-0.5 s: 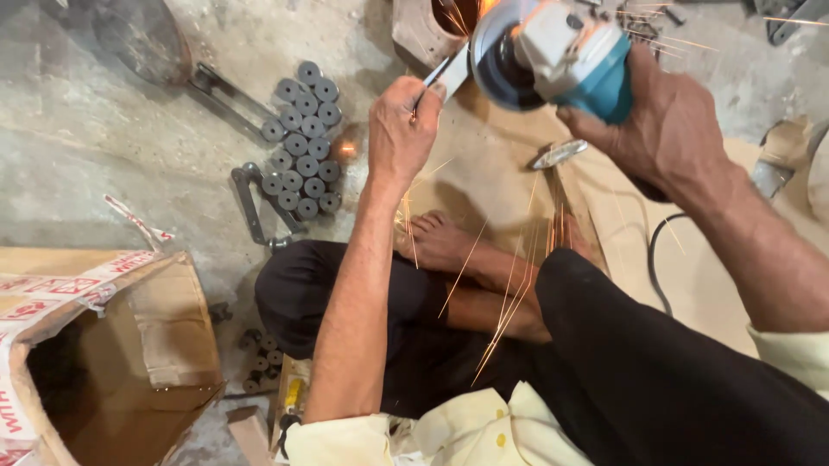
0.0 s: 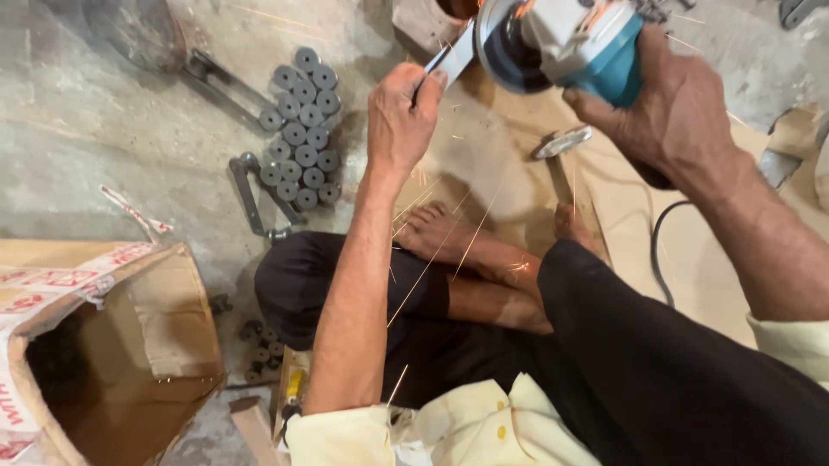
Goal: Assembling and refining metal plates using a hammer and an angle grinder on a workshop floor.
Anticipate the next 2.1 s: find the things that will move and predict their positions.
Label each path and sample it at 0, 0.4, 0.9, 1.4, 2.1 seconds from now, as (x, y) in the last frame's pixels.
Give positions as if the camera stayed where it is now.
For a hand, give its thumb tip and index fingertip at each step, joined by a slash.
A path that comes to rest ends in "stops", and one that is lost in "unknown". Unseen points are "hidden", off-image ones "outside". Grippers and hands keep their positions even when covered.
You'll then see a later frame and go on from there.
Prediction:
teal and silver angle grinder: (580, 52) (578, 56) (574, 54) (603, 50) (589, 49)
right hand: (572, 101)/(636, 50) (570, 110)/(626, 45) (565, 107)/(620, 28) (602, 103)/(662, 67) (585, 107)/(640, 48)

